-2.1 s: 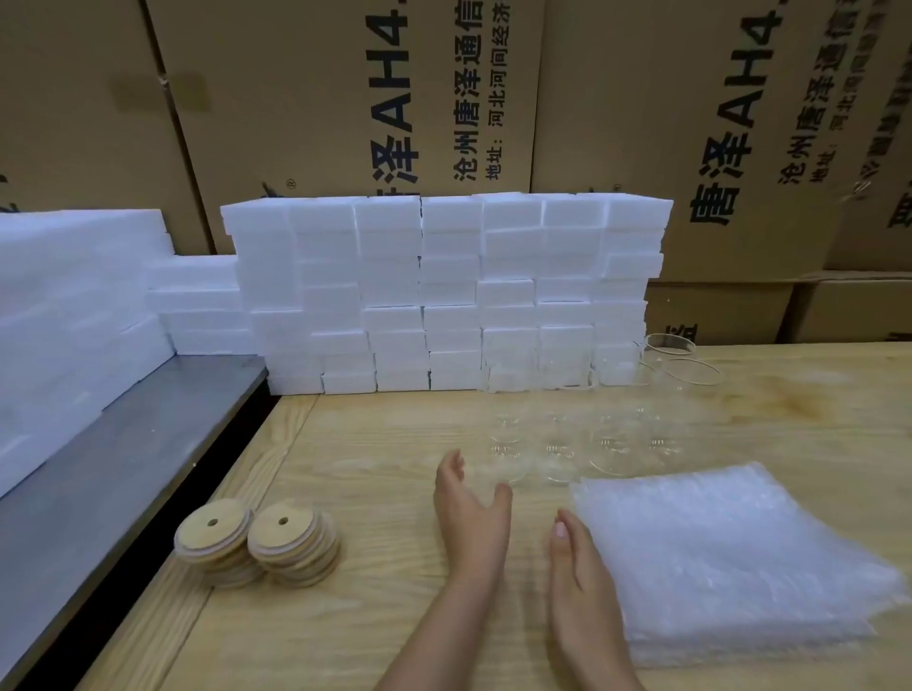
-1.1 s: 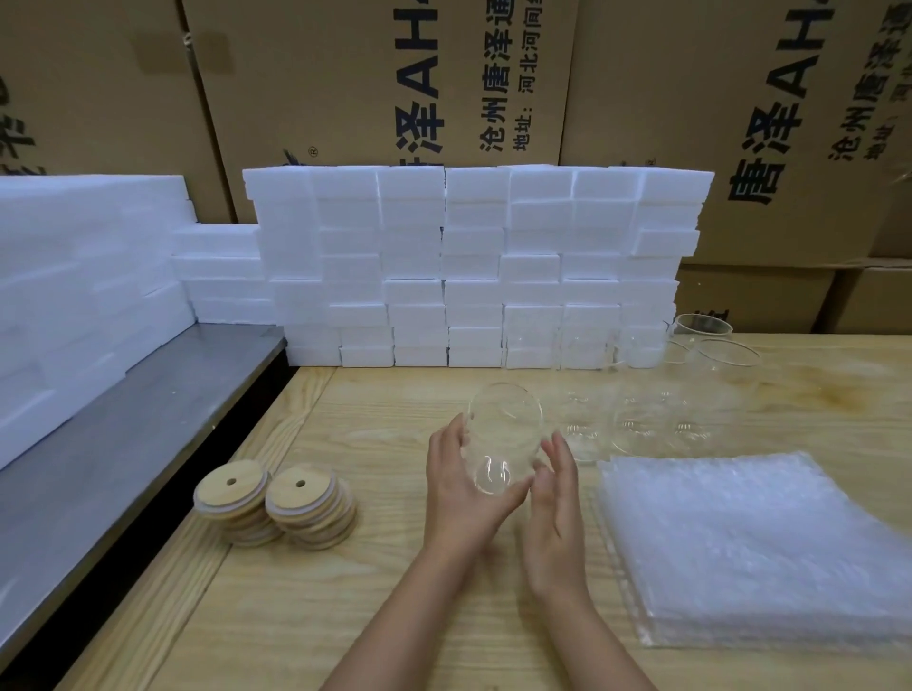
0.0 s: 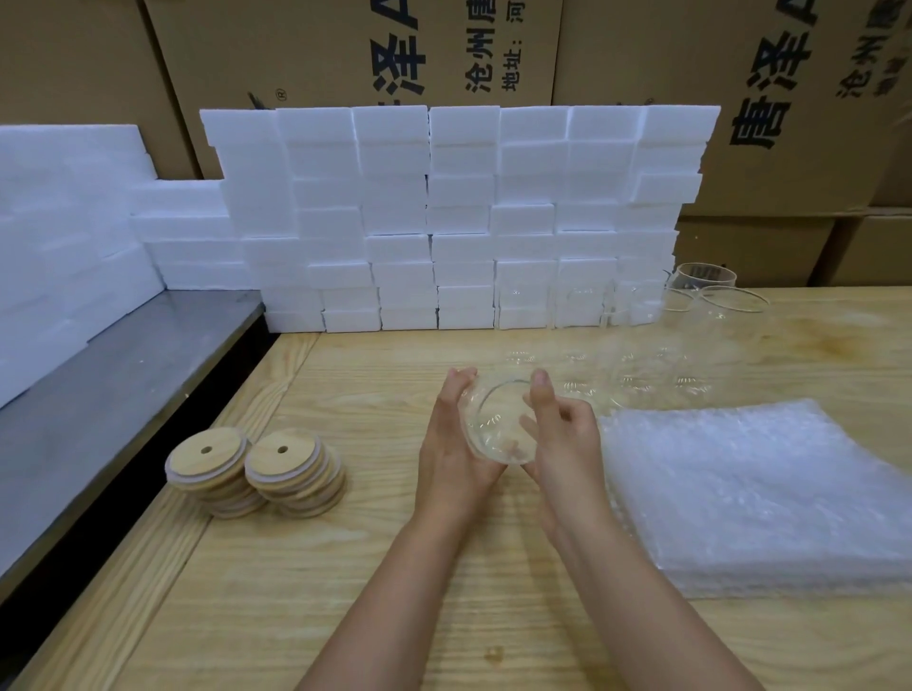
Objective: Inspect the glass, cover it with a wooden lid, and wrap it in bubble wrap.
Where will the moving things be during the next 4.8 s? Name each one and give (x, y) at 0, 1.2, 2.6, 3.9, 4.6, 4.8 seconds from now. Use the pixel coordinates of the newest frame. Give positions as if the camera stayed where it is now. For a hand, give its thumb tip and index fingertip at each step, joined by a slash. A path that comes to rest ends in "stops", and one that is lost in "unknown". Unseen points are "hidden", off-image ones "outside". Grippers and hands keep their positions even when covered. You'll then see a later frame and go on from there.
clear drinking glass: (504, 419) (497, 418) (500, 415) (485, 411) stops
left hand: (521, 442)/(471, 375) (522, 441)/(466, 374) (522, 438)/(471, 371) (483, 406)/(448, 372) (457, 389)/(495, 398) (463, 391)/(477, 388)
right hand: (531, 378)/(529, 395) (531, 413)/(515, 372) (548, 408)/(529, 375) (534, 404)/(484, 430) (515, 407)/(513, 379) (520, 406)/(513, 378)

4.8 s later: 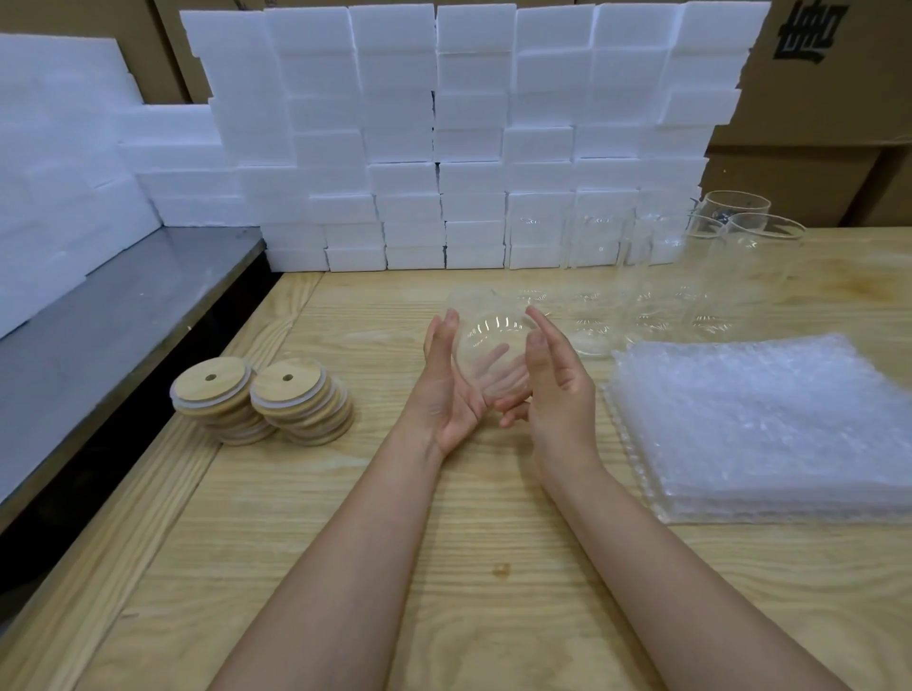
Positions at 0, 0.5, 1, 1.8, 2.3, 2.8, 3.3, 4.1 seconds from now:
clear drinking glass: (493, 343) (491, 340) (485, 339) (498, 342) (488, 339) (480, 336) (506, 337) (516, 342)
left hand: (472, 311)/(486, 322) (462, 313)/(470, 327) (462, 307)/(506, 329) (499, 326)/(441, 304) (463, 312)/(466, 316) (446, 303)/(501, 318) (484, 314)/(487, 324) (500, 313)/(494, 317)
right hand: (532, 330)/(525, 304) (469, 373)/(516, 297) (517, 339)/(516, 296) (493, 351)/(531, 314) (537, 332)/(518, 301) (477, 383)/(507, 295) (474, 357)/(540, 302) (532, 327)/(548, 311)

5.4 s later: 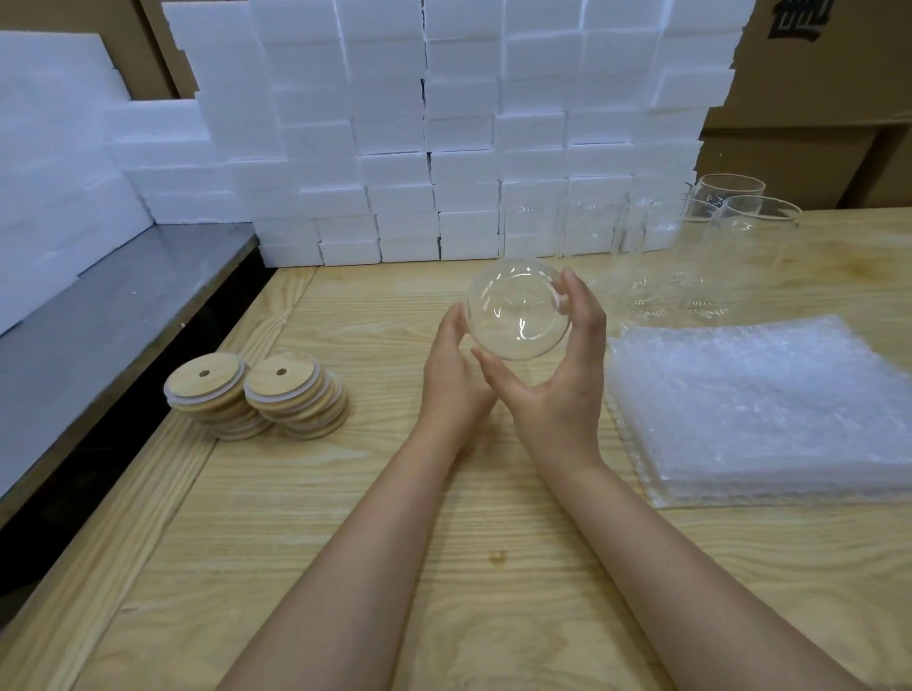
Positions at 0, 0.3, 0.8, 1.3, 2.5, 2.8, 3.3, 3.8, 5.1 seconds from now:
clear drinking glass: (516, 309) (495, 319) (499, 320) (478, 317) (503, 298) (490, 304) (499, 297) (489, 303) (487, 301)
left hand: (511, 351)/(488, 302) (533, 357)/(494, 329) (481, 335)/(489, 323) (443, 301)/(477, 307) (444, 297)/(443, 274) (470, 305)/(455, 277) (438, 288)/(445, 276) (473, 295)/(487, 298) (476, 301)/(483, 302)
right hand: (480, 348)/(567, 273) (468, 358)/(540, 282) (468, 362)/(531, 293) (457, 345)/(544, 338) (527, 337)/(538, 334) (524, 340)/(522, 346) (486, 335)/(534, 322) (521, 333)/(515, 343) (544, 336)/(523, 340)

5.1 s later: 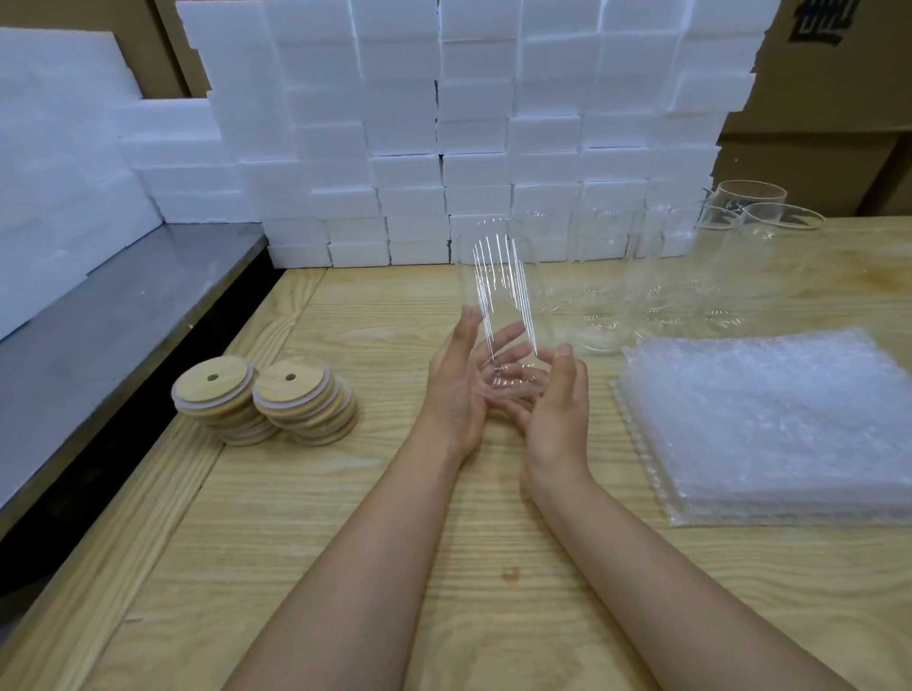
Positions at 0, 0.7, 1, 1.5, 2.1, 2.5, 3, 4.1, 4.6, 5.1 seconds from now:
clear drinking glass: (502, 308) (515, 308) (516, 313) (510, 310) (508, 309) (504, 310) (510, 308) (500, 311) (513, 308) (532, 327)
left hand: (492, 309)/(496, 308) (460, 309)/(486, 305) (492, 317)/(503, 324) (509, 315)/(485, 310) (489, 317)/(502, 322) (496, 315)/(495, 313) (480, 308)/(490, 302) (506, 327)/(480, 300) (544, 361)/(484, 284) (548, 382)/(494, 294)
right hand: (559, 345)/(537, 348) (547, 340)/(552, 338) (560, 345)/(545, 344) (496, 349)/(556, 321) (555, 340)/(533, 333) (502, 341)/(545, 313) (549, 333)/(548, 318) (499, 351)/(530, 310) (481, 392)/(536, 317) (482, 378)/(547, 301)

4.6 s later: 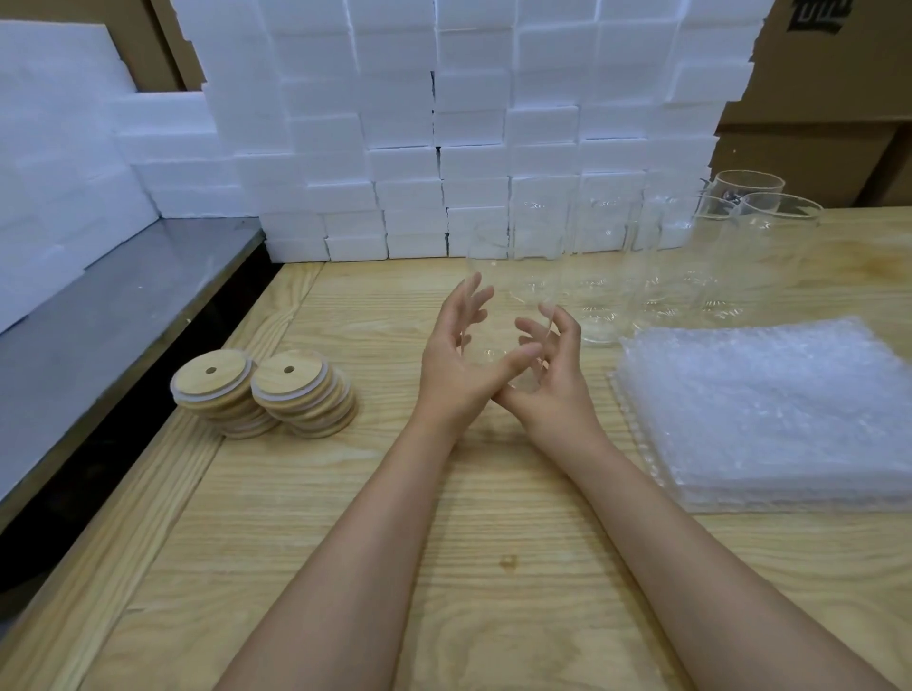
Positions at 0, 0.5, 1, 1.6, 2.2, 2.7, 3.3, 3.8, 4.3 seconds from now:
clear drinking glass: (510, 299) (529, 318) (531, 319) (512, 324) (513, 319) (536, 323) (535, 324) (504, 317) (506, 335)
left hand: (541, 351)/(481, 275) (546, 373)/(491, 285) (543, 370)/(493, 282) (543, 367)/(478, 291) (544, 366)/(486, 285) (544, 371)/(494, 284) (532, 370)/(492, 279) stops
right hand: (479, 383)/(534, 308) (479, 370)/(544, 292) (486, 372)/(540, 295) (509, 368)/(539, 294) (503, 371)/(553, 281) (492, 374)/(544, 299) (512, 372)/(540, 303) (515, 379)/(539, 289) (514, 372)/(535, 293)

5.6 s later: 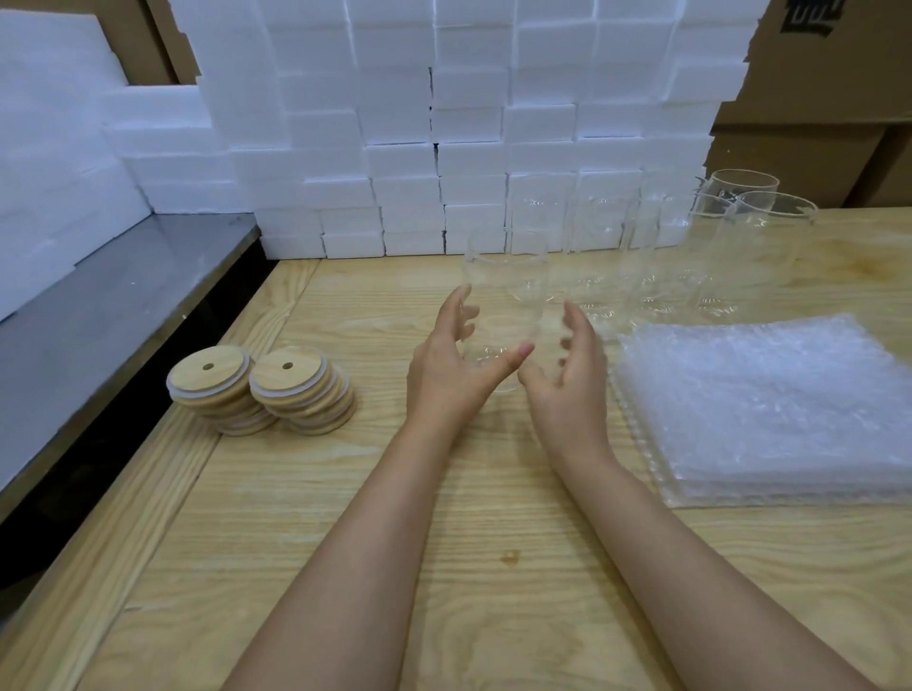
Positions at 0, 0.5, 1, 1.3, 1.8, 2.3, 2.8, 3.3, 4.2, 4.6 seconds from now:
round wooden lid: (286, 369) (270, 373) (429, 241) (517, 221) (509, 236) stops
bubble wrap sheet: (770, 395) (770, 395) (770, 395) (770, 395) (770, 395) (770, 395) (752, 388) (737, 278) (549, 411) (540, 415)
right hand: (516, 349)/(555, 296) (288, 407)/(269, 365) (437, 218)/(430, 185) (518, 176)/(511, 185) (507, 218)/(499, 209) (576, 175)/(562, 189) (804, 386)/(814, 392) (725, 276)/(725, 271) (516, 402)/(511, 372) (543, 365)/(530, 332)

